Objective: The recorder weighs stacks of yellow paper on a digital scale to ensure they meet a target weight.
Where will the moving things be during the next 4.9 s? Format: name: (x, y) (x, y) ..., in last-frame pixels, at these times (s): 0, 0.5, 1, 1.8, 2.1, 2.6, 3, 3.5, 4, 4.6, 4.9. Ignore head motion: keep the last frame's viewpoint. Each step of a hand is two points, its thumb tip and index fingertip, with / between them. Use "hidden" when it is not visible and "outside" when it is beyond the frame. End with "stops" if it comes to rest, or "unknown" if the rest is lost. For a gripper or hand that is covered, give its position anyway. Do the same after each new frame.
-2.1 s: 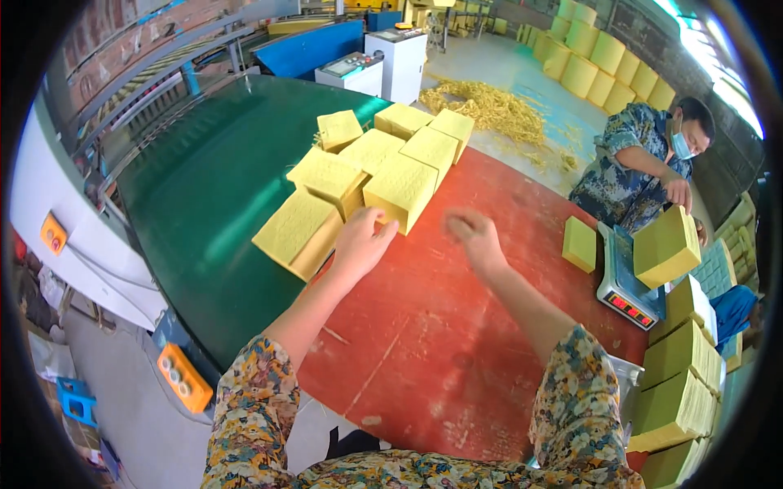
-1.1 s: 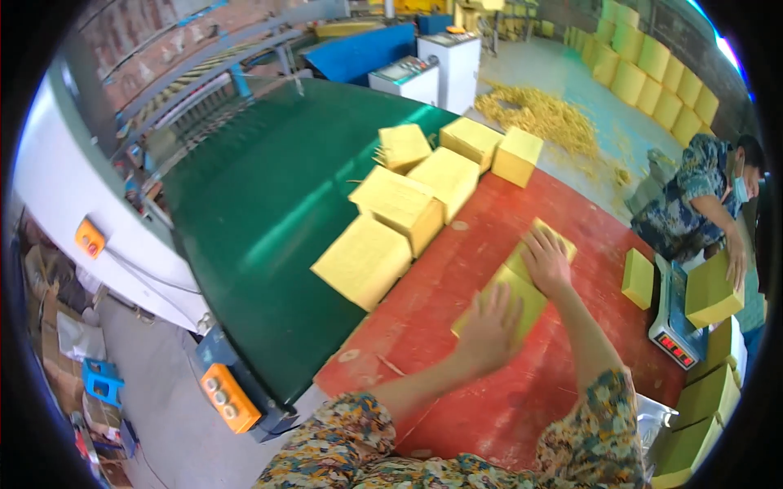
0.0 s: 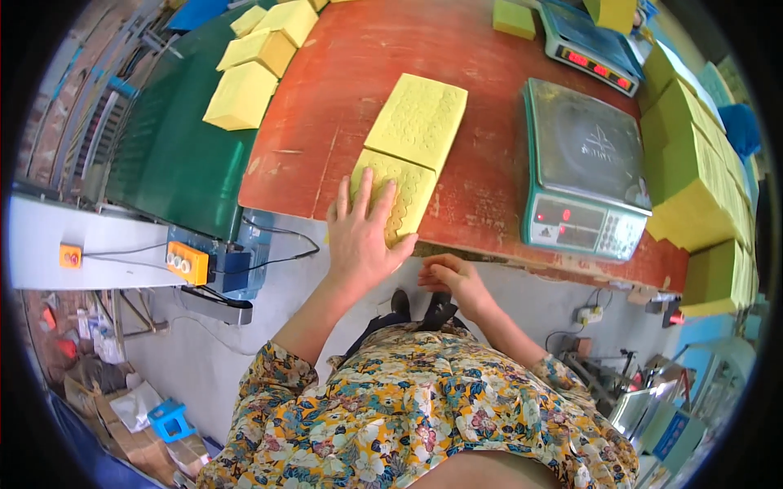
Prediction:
yellow paper stack: (391, 196) (397, 239) (607, 116) (586, 150) stops
yellow paper stack: (417, 120) (417, 120) (417, 120) (417, 128) (431, 188) (395, 195) (391, 220) (432, 217) (638, 75) (628, 82) (616, 77)
left hand: (409, 237)/(392, 185) (378, 263)/(358, 206) (558, 113)/(595, 116) (447, 144)/(415, 89) (414, 226)/(459, 183) (343, 228)/(345, 209) (357, 251)/(369, 230) (359, 239)/(390, 215) (637, 41)/(608, 53) (619, 45)/(597, 61) (576, 24)/(567, 48)
right hand: (434, 264)/(425, 258) (433, 288)/(427, 257) (613, 159)/(646, 112) (576, 161)/(592, 109) (471, 159)/(476, 127) (427, 222)/(448, 192) (418, 260)/(444, 221) (496, 238)/(479, 208) (650, 90)/(632, 88) (639, 97)/(619, 93) (643, 100)/(620, 92)

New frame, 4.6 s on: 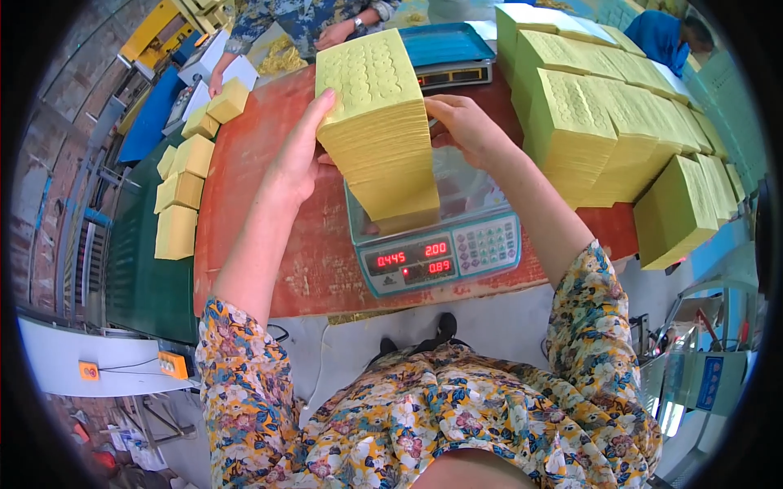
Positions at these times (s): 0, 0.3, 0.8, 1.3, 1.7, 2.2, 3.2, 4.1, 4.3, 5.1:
thin sheaf of yellow paper: hidden hidden hidden hidden hidden hidden hidden (353, 71) (354, 71) (294, 234)
left hand: (327, 90)/(348, 107) (291, 104)/(331, 110) (327, 128)/(354, 121) (295, 304)/(310, 298) (319, 309)/(336, 304) (318, 290)/(334, 285) (245, 239)/(258, 232) (357, 91)/(352, 82) (357, 86)/(354, 84) (283, 266)/(281, 261)
right hand: (419, 101)/(408, 110) (428, 100)/(416, 105) (439, 107)/(424, 106) (491, 329)/(474, 318) (436, 344)/(422, 334) (448, 327)/(433, 318) (297, 264)/(288, 266) (306, 272)/(303, 257) (306, 272)/(303, 255) (317, 238)/(317, 235)

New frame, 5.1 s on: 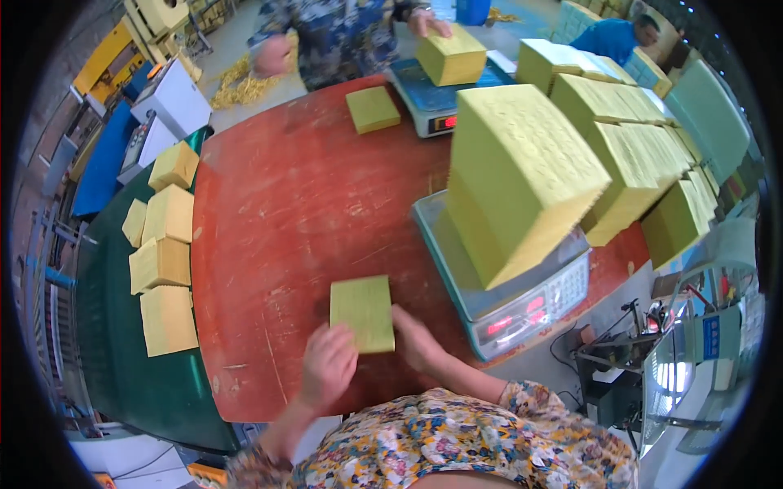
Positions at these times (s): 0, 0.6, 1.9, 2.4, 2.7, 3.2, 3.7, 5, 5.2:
yellow paper stack: (495, 238) (495, 238) (495, 238) (495, 238) (495, 238) (495, 238) (495, 238) (495, 238) (505, 287)
yellow paper stack: (526, 165) (526, 165) (526, 165) (526, 165) (526, 165) (526, 165) (526, 165) (526, 165) (514, 216)
thin sheaf of yellow paper: (362, 314) (476, 279) (510, 124) hidden hidden hidden hidden hidden hidden
left hand: (353, 354)/(352, 350) (395, 337)/(401, 334) (479, 136)/(454, 158) (434, 274)/(440, 292) (415, 307)/(423, 317) (425, 306)/(433, 314) (443, 254)/(445, 247) (488, 163)/(488, 164) (524, 169)/(512, 173)
right hand: (388, 312)/(375, 306) (533, 291)/(510, 242) (552, 128)/(546, 105) (682, 457)/(667, 475) (677, 450)/(652, 451) (681, 442)/(655, 443) (696, 428)/(680, 442) (573, 265)/(562, 247) (553, 282)/(536, 279)

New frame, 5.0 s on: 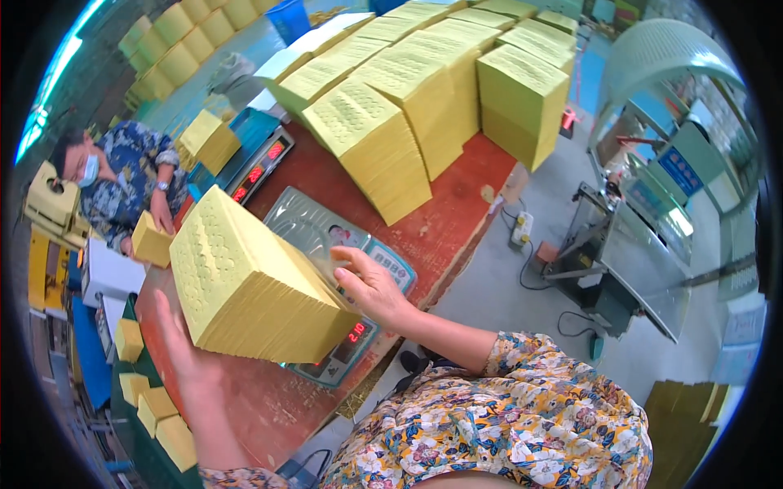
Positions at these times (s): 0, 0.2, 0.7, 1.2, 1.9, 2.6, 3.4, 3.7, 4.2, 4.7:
yellow paper stack: (316, 315) (316, 318) (408, 282) (490, 198) (518, 159) (499, 153) stops
yellow paper stack: (239, 281) (241, 281) (338, 265) (465, 143) (509, 106) (500, 104) stops
yellow paper stack: (177, 443) (177, 443) (177, 443) (177, 443) (177, 443) (177, 443) (185, 435) (184, 439) (256, 424) (295, 428)
left hand: (155, 298)/(187, 272) (183, 274)/(210, 259) (267, 268)/(302, 253) (473, 133)/(470, 144) (507, 107)/(497, 129) (301, 404)/(310, 380) (171, 438)/(178, 441) (173, 439)/(184, 437) (245, 431)/(251, 424) (272, 426)/(249, 415)
right hand: (338, 272)/(335, 254) (350, 289)/(347, 289) (448, 277)/(417, 277) (519, 181)/(498, 186) (522, 200)/(509, 210) (343, 381)/(339, 398) (187, 434)/(190, 430) (182, 435)/(183, 421) (277, 422)/(269, 402) (332, 435)/(325, 431)

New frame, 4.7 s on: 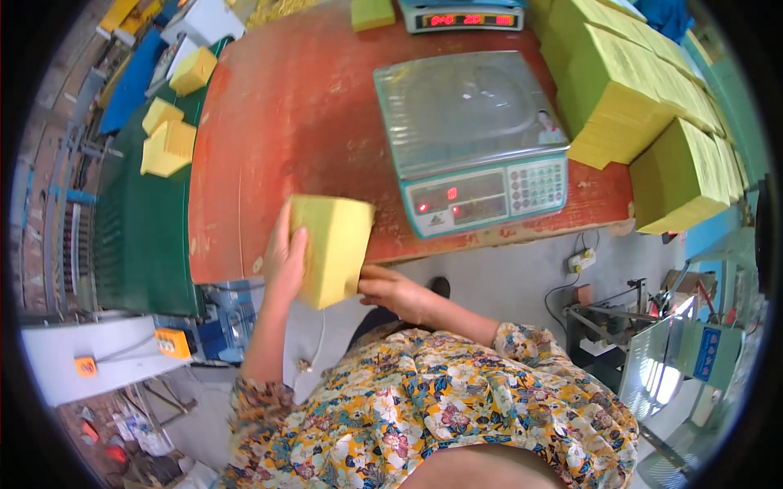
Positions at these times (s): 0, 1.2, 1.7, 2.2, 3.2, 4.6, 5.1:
yellow paper stack: (330, 248) (461, 80) (465, 91) stops
left hand: (306, 230)/(287, 202) (452, 109)/(452, 86) (426, 48)/(423, 18) (419, 41)/(420, 27) (436, 38)/(438, 32) (464, 95)/(432, 36) (167, 162)/(154, 163)
right hand: (361, 283)/(348, 273) (483, 130)/(462, 90) (487, 135)/(465, 94) (485, 129)/(466, 92) (460, 80)/(451, 67) (467, 45)/(453, 22) (201, 146)/(188, 131)

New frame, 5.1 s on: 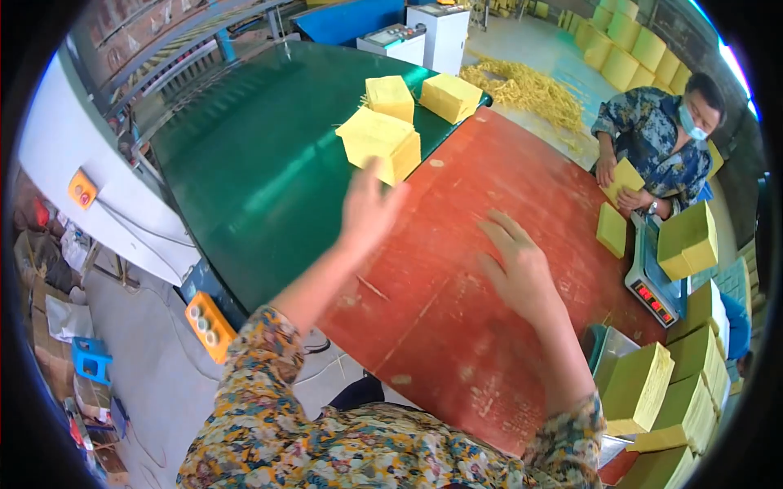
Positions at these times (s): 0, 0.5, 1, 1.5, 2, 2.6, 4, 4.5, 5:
yellow paper stack: (380, 144) (385, 154) (443, 282) (463, 385) (442, 394) (429, 401) (484, 353) (676, 382) (674, 369)
left hand: (400, 185)/(377, 158) (369, 122)/(373, 134) (450, 259)/(456, 261) (498, 366)/(509, 332) (401, 404)/(402, 390) (407, 413)/(414, 392) (466, 374)/(477, 328) (691, 375)/(676, 361) (692, 365)/(668, 351)
right hand: (486, 256)/(488, 224) (426, 133)/(422, 146) (488, 296)/(473, 291) (479, 407)/(506, 392) (458, 418)/(485, 395) (453, 429)/(474, 402) (547, 372)/(533, 352) (697, 423)/(695, 379) (699, 385)/(683, 366)

